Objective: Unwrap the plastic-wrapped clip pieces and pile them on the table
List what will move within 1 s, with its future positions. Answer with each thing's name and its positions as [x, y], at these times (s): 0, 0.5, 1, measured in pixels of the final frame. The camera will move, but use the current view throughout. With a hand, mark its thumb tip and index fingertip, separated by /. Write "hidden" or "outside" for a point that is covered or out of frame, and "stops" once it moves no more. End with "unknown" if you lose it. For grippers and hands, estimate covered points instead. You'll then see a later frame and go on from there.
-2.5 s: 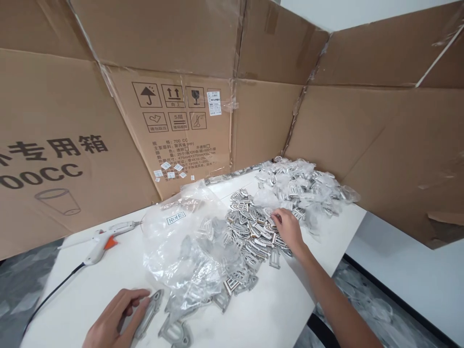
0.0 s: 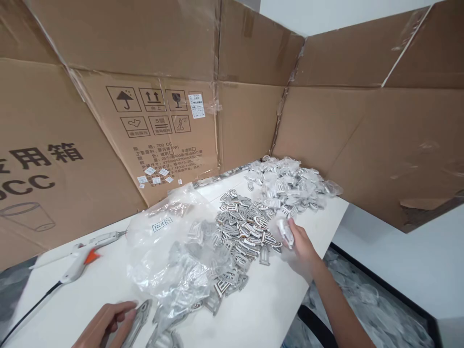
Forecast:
metal clip in clear plastic wrapper: [284, 232] [257, 234] [253, 218]
right hand: [287, 218]/[280, 232] [264, 237]/[260, 231] [257, 212]/[257, 217]

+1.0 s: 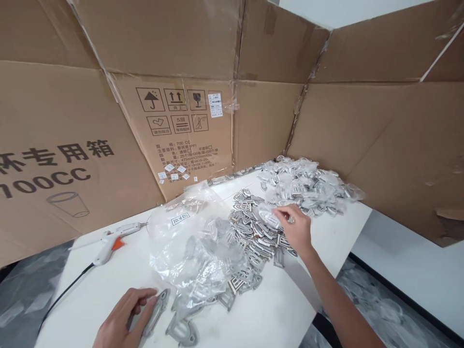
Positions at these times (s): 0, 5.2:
right hand: [274, 211]/[273, 217] [295, 224]/[296, 226]

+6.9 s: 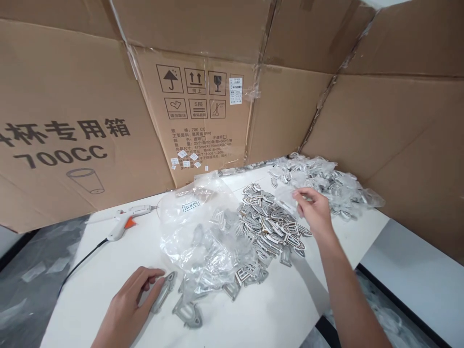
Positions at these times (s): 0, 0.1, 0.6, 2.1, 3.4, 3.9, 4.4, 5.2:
metal clip in clear plastic wrapper: hidden hidden hidden hidden [315, 222] [309, 231] [288, 211] hidden

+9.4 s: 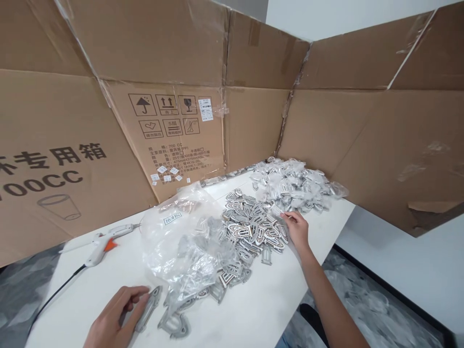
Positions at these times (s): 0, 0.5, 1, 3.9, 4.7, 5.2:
metal clip in clear plastic wrapper: [278, 212] [276, 210] [248, 216] [265, 201] [271, 208] [269, 209]
right hand: [283, 214]/[284, 217] [283, 207]/[281, 213] [252, 208]/[255, 214] [269, 198]/[270, 202] [278, 194]/[280, 201] [273, 218]/[274, 206]

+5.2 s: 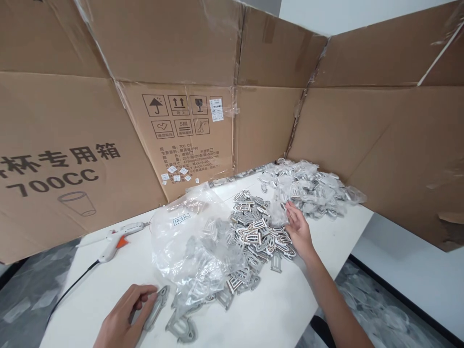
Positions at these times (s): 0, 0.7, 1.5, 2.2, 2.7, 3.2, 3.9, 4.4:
metal clip in clear plastic wrapper: hidden hidden hidden [307, 221] [299, 228] [303, 224] [300, 227] [292, 227]
right hand: [283, 223]/[285, 210] [283, 213]/[282, 215] [337, 215]/[328, 218] [312, 221]/[313, 225] [291, 226]/[293, 221] [310, 223]/[313, 222] [301, 224]/[304, 221] [294, 222]/[294, 226]

